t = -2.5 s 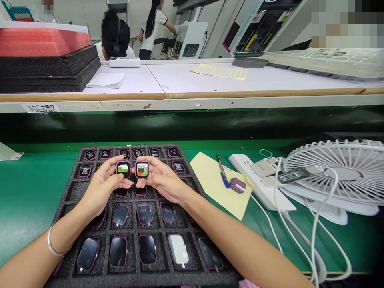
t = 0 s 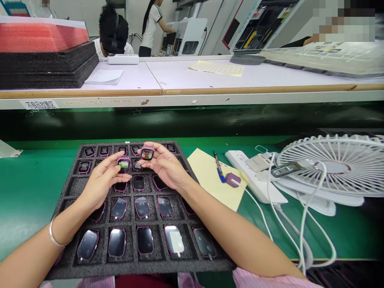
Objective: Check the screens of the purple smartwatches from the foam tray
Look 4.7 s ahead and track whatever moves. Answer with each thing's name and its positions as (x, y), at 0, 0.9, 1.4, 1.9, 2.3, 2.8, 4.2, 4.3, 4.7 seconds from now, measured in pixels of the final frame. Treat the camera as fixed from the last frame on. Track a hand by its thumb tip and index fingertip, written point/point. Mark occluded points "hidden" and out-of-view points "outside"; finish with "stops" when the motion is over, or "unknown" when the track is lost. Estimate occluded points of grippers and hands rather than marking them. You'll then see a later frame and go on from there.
purple smartwatch: (124, 165) (123, 164) (123, 165) (124, 165) (123, 166) (117, 161) (115, 167) (115, 165) (89, 178)
purple smartwatch: (147, 154) (153, 149) (152, 149) (152, 149) (152, 150) (150, 158) (145, 163) (144, 162) (118, 174)
left hand: (123, 164)/(124, 152) (123, 164)/(123, 151) (123, 165)/(123, 152) (123, 164)/(123, 152) (121, 163)/(123, 153) (114, 157)/(116, 150) (124, 165)/(119, 157) (125, 168)/(119, 154) (96, 186)/(96, 168)
right hand: (150, 163)/(146, 145) (157, 145)/(151, 137) (158, 145)/(150, 137) (157, 144)/(150, 138) (156, 145)/(149, 139) (148, 154)/(145, 149) (146, 161)/(139, 154) (147, 164)/(138, 153) (117, 187)/(112, 168)

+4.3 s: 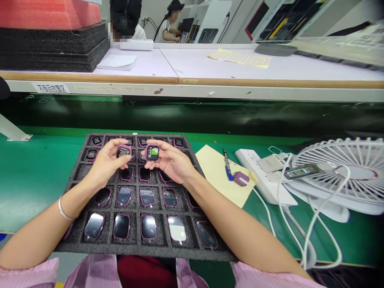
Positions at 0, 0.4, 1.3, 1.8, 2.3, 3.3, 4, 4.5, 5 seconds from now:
purple smartwatch: (124, 153) (98, 164) (87, 172) stops
purple smartwatch: (153, 153) (126, 163) hidden hidden hidden hidden hidden hidden hidden
purple smartwatch: (127, 174) hidden hidden (134, 151) (129, 158) stops
purple smartwatch: (145, 173) (145, 173) (148, 162) (150, 156) (146, 159) (148, 160) stops
left hand: (134, 157)/(128, 143) (104, 173)/(103, 156) (132, 174)/(127, 170) (144, 152)/(139, 147) (135, 161)/(134, 150) stops
right hand: (156, 155)/(147, 144) (124, 175)/(120, 157) (141, 180)/(143, 172) (148, 153)/(144, 148) (150, 163)/(142, 149) (154, 164)/(142, 149) stops

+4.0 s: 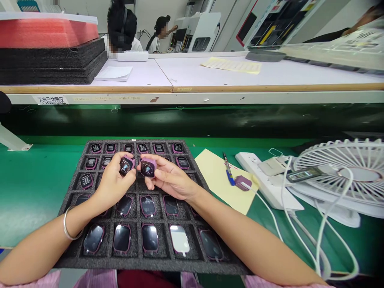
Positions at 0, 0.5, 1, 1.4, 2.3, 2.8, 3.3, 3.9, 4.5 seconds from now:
purple smartwatch: (125, 166) (125, 166) (126, 166) (126, 166) (131, 161) (132, 164) (135, 165) stops
left hand: (133, 170)/(132, 158) (133, 170)/(132, 156) (134, 169)/(132, 156) (135, 169)/(133, 156) (131, 158)/(130, 150) (133, 161)/(133, 155) (136, 169)/(135, 158) (141, 169)/(135, 158) (140, 172)/(137, 157)
right hand: (154, 172)/(141, 156) (153, 172)/(141, 157) (153, 173)/(141, 159) (154, 174)/(142, 159) (153, 156)/(145, 152) (150, 169)/(146, 154) (148, 168)/(146, 157) (149, 171)/(147, 158) (150, 171)/(148, 155)

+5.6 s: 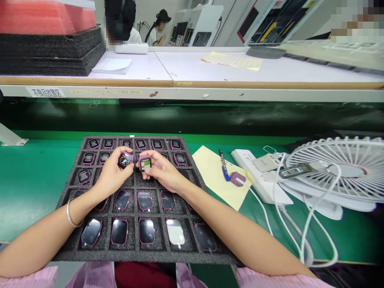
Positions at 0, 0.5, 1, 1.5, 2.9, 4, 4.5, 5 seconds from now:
purple smartwatch: (125, 160) (125, 163) (125, 162) (122, 159) (123, 163) (127, 165) (127, 166) (133, 161)
right hand: (144, 171)/(141, 156) (142, 171)/(139, 157) (142, 171)/(138, 157) (143, 171)/(140, 156) (150, 167)/(141, 158) (151, 168)/(142, 156) (151, 168)/(142, 157) (151, 159)/(145, 151)

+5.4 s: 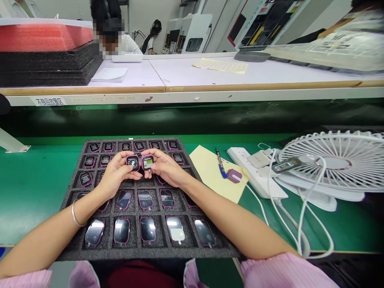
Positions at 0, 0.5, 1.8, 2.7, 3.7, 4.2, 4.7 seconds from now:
purple smartwatch: (133, 162) (133, 164) (135, 166) (134, 165) hidden hidden (141, 210)
purple smartwatch: (148, 162) (147, 163) (148, 164) (148, 163) outside hidden hidden

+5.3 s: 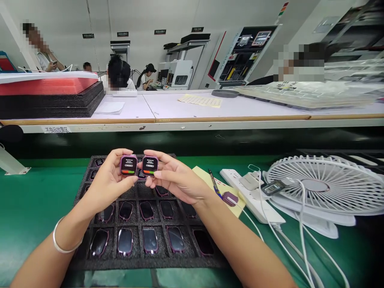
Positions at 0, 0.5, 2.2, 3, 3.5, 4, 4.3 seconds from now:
purple smartwatch: (128, 165) (133, 165) (117, 210) (130, 163) (135, 165) stops
purple smartwatch: (150, 165) (154, 167) (256, 217) (149, 167) (154, 167) (154, 167) (152, 164)
left hand: (139, 177)/(132, 155) (138, 170)/(135, 151) (115, 219)/(130, 178) (140, 170)/(132, 151) (138, 166)/(134, 155) (137, 168)/(134, 156) (134, 168)/(133, 154)
right hand: (152, 175)/(144, 153) (157, 161)/(148, 156) (220, 198)/(176, 172) (148, 178)/(144, 158) (149, 171)/(146, 159) (149, 175)/(147, 159) (150, 173)/(147, 155)

